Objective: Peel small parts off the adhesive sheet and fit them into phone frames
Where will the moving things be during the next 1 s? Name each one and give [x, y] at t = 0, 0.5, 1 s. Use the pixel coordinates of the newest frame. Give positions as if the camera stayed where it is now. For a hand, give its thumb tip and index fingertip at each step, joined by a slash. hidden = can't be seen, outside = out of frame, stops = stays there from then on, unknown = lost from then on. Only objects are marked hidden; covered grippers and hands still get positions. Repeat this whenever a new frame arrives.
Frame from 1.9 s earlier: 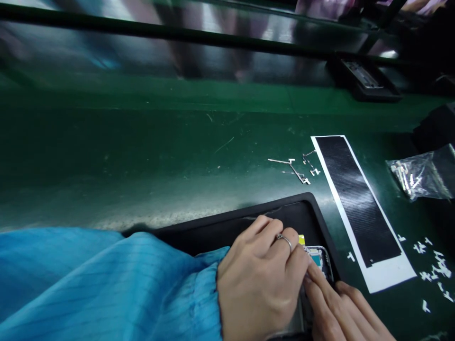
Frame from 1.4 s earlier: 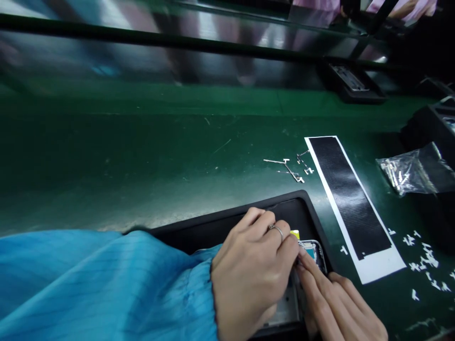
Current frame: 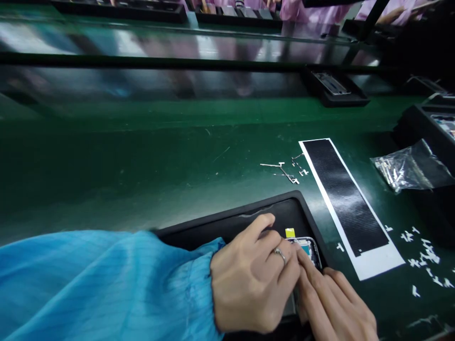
left hand: [295, 263]/[294, 257] [278, 233]/[278, 256] [274, 236]/[272, 253]
right hand: [314, 302]/[289, 268] [305, 284]/[288, 267] [310, 299]/[284, 265]

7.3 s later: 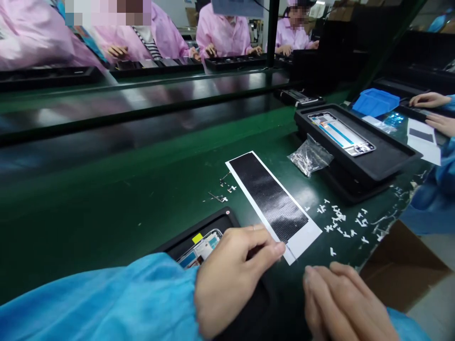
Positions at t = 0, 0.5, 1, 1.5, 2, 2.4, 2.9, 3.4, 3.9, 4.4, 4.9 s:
black tweezers: [334, 274] [342, 270] [329, 241] [329, 234] [333, 232] [338, 232] [330, 235] [328, 232] [335, 232] [328, 232] [331, 232]
thin flex cable strip: [289, 249] [277, 236] hidden hidden hidden hidden hidden hidden hidden hidden hidden
left hand: [291, 252]/[280, 276] [281, 239]/[282, 252] [276, 262]/[284, 262] [283, 261]/[285, 266] [283, 259]/[285, 263] [285, 263]/[288, 263] [278, 269]/[284, 268] [276, 274]/[283, 271] [272, 264]/[281, 268] [274, 271]/[282, 268] [277, 273]/[286, 268]
right hand: [314, 281]/[297, 281] [310, 256]/[305, 247] [305, 247]/[302, 242] [302, 235]/[303, 235] [309, 235]/[308, 234] [310, 232]/[310, 234] [301, 235]/[301, 242] [301, 234]/[300, 239] [308, 232]/[307, 235] [302, 231]/[301, 237] [305, 235]/[305, 236]

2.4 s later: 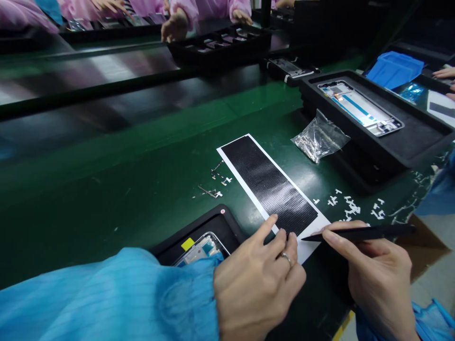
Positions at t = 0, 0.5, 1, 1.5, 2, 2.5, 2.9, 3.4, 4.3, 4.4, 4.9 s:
black tweezers: [359, 233] [351, 238] [347, 234] [355, 234] [348, 234] [350, 232] [374, 242] [371, 246] [371, 247] [371, 247] [381, 261]
left hand: [296, 272]/[296, 265] [288, 282]/[293, 274] [284, 283]/[291, 276] [279, 272]/[289, 274] [282, 279]/[290, 273] [285, 281]/[294, 272] [285, 248]/[297, 261] [286, 254]/[305, 259] [287, 256]/[305, 262] [287, 259]/[305, 264] [295, 254]/[305, 272]
right hand: [323, 232]/[322, 233] [313, 237]/[314, 245] [313, 235]/[312, 240] [321, 233]/[320, 235] [314, 232]/[313, 238] [318, 235]/[317, 236] [339, 237]/[339, 239] [330, 241]/[330, 245] [331, 243]/[331, 245] [330, 244]/[331, 244] [329, 255]/[331, 255]

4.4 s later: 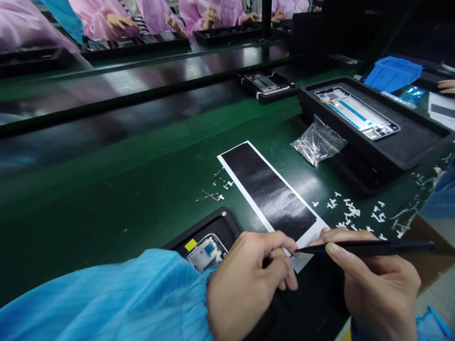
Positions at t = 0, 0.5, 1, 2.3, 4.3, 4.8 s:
black tweezers: [367, 248] [376, 262] [407, 274] [374, 285] hidden hidden
thin flex cable strip: [293, 254] [295, 253] hidden [313, 268] [155, 299] [168, 296]
left hand: [286, 260]/[304, 266] [294, 255]/[303, 274] [298, 250]/[306, 272] [307, 264]/[317, 282] [146, 277]/[145, 311] [163, 269]/[160, 301]
right hand: [327, 245]/[328, 245] [326, 256]/[327, 255] [358, 264]/[356, 256] [320, 273]/[323, 292] unknown

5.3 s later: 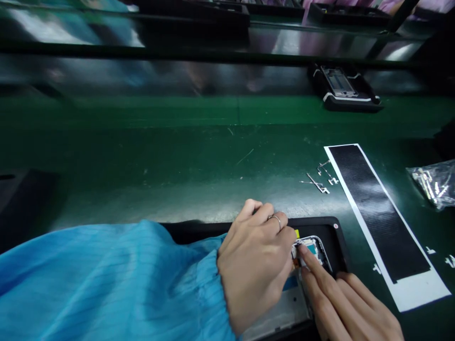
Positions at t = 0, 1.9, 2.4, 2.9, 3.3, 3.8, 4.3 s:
left hand: [293, 232]/[285, 258] [290, 240]/[289, 258] [285, 232]/[291, 258] [301, 255]/[301, 259] [295, 252]/[290, 254] [297, 271]/[300, 259] [282, 242]/[287, 256]
right hand: [324, 292]/[298, 275] [312, 291]/[302, 286] unknown

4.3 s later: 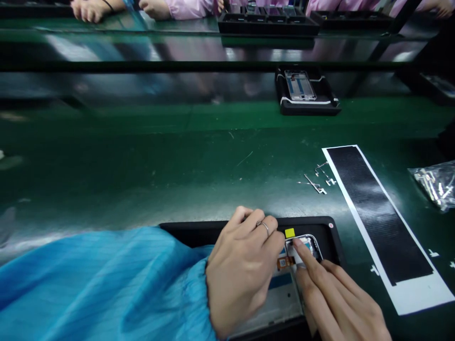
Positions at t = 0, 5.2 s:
left hand: [276, 239]/[283, 255] [317, 180]/[310, 183]
right hand: [317, 284]/[293, 271] [404, 288]/[391, 268]

